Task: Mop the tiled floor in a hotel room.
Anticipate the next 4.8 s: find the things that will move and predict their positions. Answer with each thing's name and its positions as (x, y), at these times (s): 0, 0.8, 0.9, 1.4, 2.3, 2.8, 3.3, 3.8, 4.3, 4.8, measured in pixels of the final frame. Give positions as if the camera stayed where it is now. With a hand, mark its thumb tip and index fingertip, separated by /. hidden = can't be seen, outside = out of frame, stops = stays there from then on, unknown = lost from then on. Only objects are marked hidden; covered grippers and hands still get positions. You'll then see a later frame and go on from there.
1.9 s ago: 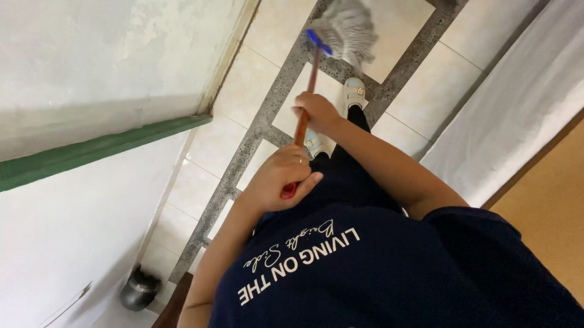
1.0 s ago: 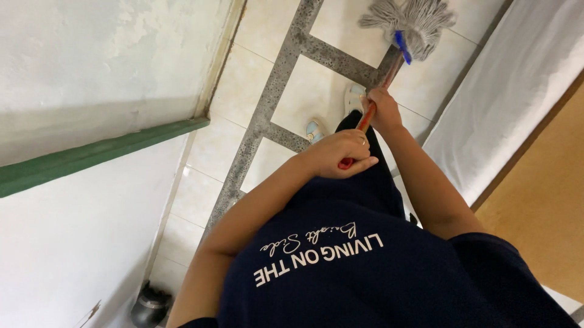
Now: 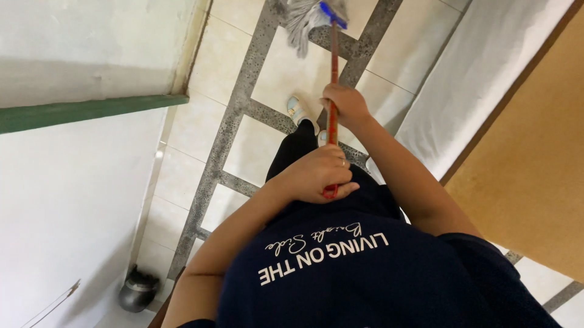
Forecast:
string mop with red handle: (335, 71) (312, 115) (301, 123) (380, 126) (335, 126) (276, 115) (194, 72) (170, 140) (242, 102) (195, 124)
left hand: (356, 190)/(333, 185) (334, 211)/(313, 221) (329, 225)/(311, 232) (373, 223)/(348, 220) (329, 237)/(304, 239) (259, 200)/(237, 202) (194, 154)/(180, 166) (147, 250)/(131, 260) (193, 184)/(182, 191) (160, 216)/(147, 226)
right hand: (321, 102)/(328, 100) (298, 134)/(305, 135) (288, 145)/(297, 144) (355, 140)/(363, 142) (321, 146)/(328, 147) (280, 128)/(289, 130) (218, 92)/(222, 93) (192, 177)/(194, 175) (252, 127)/(257, 125) (215, 146)/(216, 145)

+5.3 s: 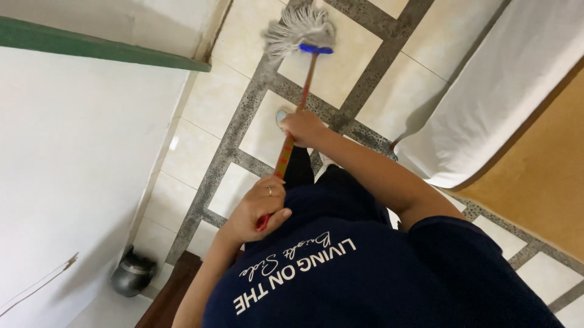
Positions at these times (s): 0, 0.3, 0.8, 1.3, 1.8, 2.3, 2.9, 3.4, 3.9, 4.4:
string mop with red handle: (306, 93) (394, 109) (364, 127) (365, 144) (405, 165) (298, 147) (350, 165) (275, 160) (239, 217) (306, 189)
left hand: (290, 211)/(268, 215) (357, 187)/(336, 187) (355, 221)/(331, 227) (351, 253)/(330, 259) (390, 252)/(365, 252) (339, 245)/(328, 258) (331, 259)/(308, 269) (295, 247)/(280, 261) (275, 303)/(268, 318) (309, 280)/(295, 288)
right hand: (289, 139)/(291, 133) (359, 127)/(365, 128) (333, 141)/(337, 142) (329, 163)/(333, 161) (363, 166)/(370, 167) (287, 164)/(291, 163) (328, 173)/(338, 175) (277, 162)/(286, 161) (254, 225)/(258, 221) (307, 186)/(311, 186)

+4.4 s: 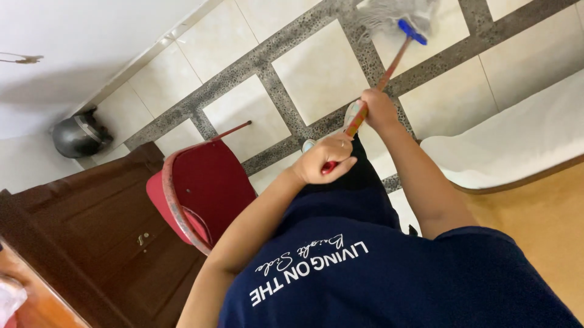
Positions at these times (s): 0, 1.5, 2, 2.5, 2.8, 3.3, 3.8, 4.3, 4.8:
string mop with red handle: (384, 80) (379, 151) (328, 164) (361, 161) (287, 140) (327, 108) (247, 48) outside outside
left hand: (355, 161)/(331, 165) (344, 220)/(327, 222) (297, 286)/(285, 275) (327, 220)/(315, 229) (293, 245)/(285, 248) (304, 199)/(293, 206) (236, 118)/(233, 132) (266, 81)/(251, 73) (288, 17)/outside
right hand: (358, 103)/(362, 104) (347, 152)/(353, 154) (300, 183)/(305, 182) (336, 160)/(345, 164) (275, 157)/(285, 157) (319, 129)/(325, 129) (250, 83)/(262, 84) (252, 53)/(264, 49) outside

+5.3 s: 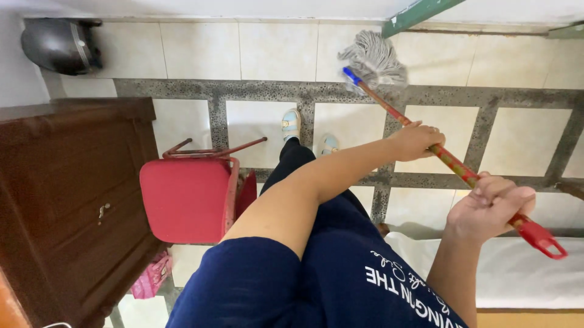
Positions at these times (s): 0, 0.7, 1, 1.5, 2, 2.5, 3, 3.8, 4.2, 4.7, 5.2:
string mop with red handle: (394, 113) (241, 95) (268, 87) (216, 77) (212, 80) (275, 99) (229, 131) (328, 145) (285, 160) (363, 177) (296, 176)
left hand: (434, 154)/(441, 145) (294, 111)/(293, 102) (331, 109)/(333, 104) (274, 90)/(279, 83) (261, 98)/(265, 88) (327, 113)/(331, 109) (270, 138)/(270, 132) (362, 158)/(364, 156) (319, 163)/(322, 162) (371, 199)/(379, 195) (330, 178)/(334, 177)
right hand: (533, 191)/(503, 202) (332, 111)/(330, 118) (391, 124)/(385, 141) (314, 96)/(316, 102) (285, 112)/(288, 115) (391, 125)/(383, 145) (306, 155)/(302, 156) (394, 227)/(390, 226) (360, 222)/(355, 222) (370, 280)/(371, 281) (363, 255)/(358, 252)

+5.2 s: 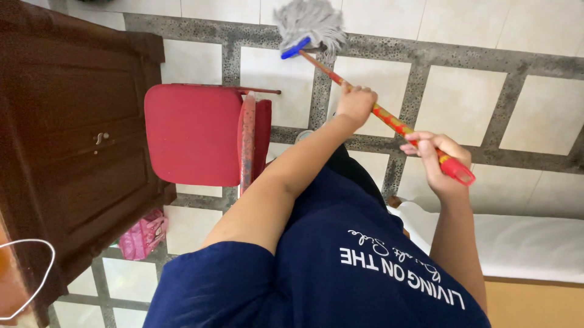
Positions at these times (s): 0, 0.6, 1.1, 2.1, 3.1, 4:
string mop with red handle: (336, 79) (297, 91) (399, 111) (427, 165) (366, 177) (473, 233)
left hand: (367, 101)/(370, 102) (325, 106)/(330, 106) (401, 151)/(409, 148) (409, 187)/(413, 187) (371, 193)/(365, 187) (445, 285)/(436, 274)
right hand: (423, 141)/(414, 144) (373, 133)/(367, 136) (411, 200)/(410, 206) (429, 264)/(432, 268) (407, 267)/(409, 268) (441, 249)/(465, 233)

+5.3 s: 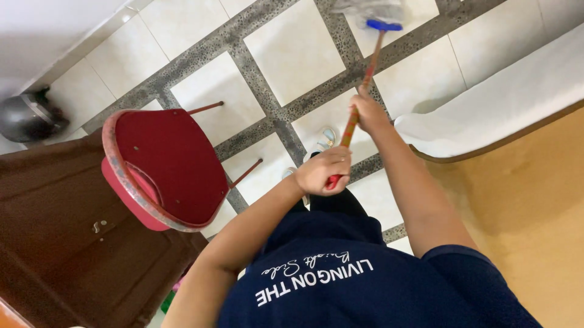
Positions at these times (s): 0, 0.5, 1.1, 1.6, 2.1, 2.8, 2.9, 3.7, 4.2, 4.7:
string mop with red handle: (368, 77) (302, 106) (291, 140) (336, 150) (238, 212) (346, 187) (332, 193) (282, 237) (359, 208) (282, 271)
left hand: (347, 177)/(345, 176) (309, 201)/(305, 206) (300, 259)/(297, 255) (335, 237)/(334, 237) (280, 296)/(276, 295) (334, 274)/(327, 273) (328, 283)/(321, 282) outside (351, 305)/(342, 302) outside
right hand: (353, 104)/(353, 98) (285, 127)/(292, 129) (283, 164)/(288, 160) (328, 155)/(332, 151) (246, 217)/(248, 213) (337, 187)/(343, 176) (326, 191)/(331, 182) (276, 238)/(281, 235) (349, 204)/(349, 202) (274, 260)/(277, 258)

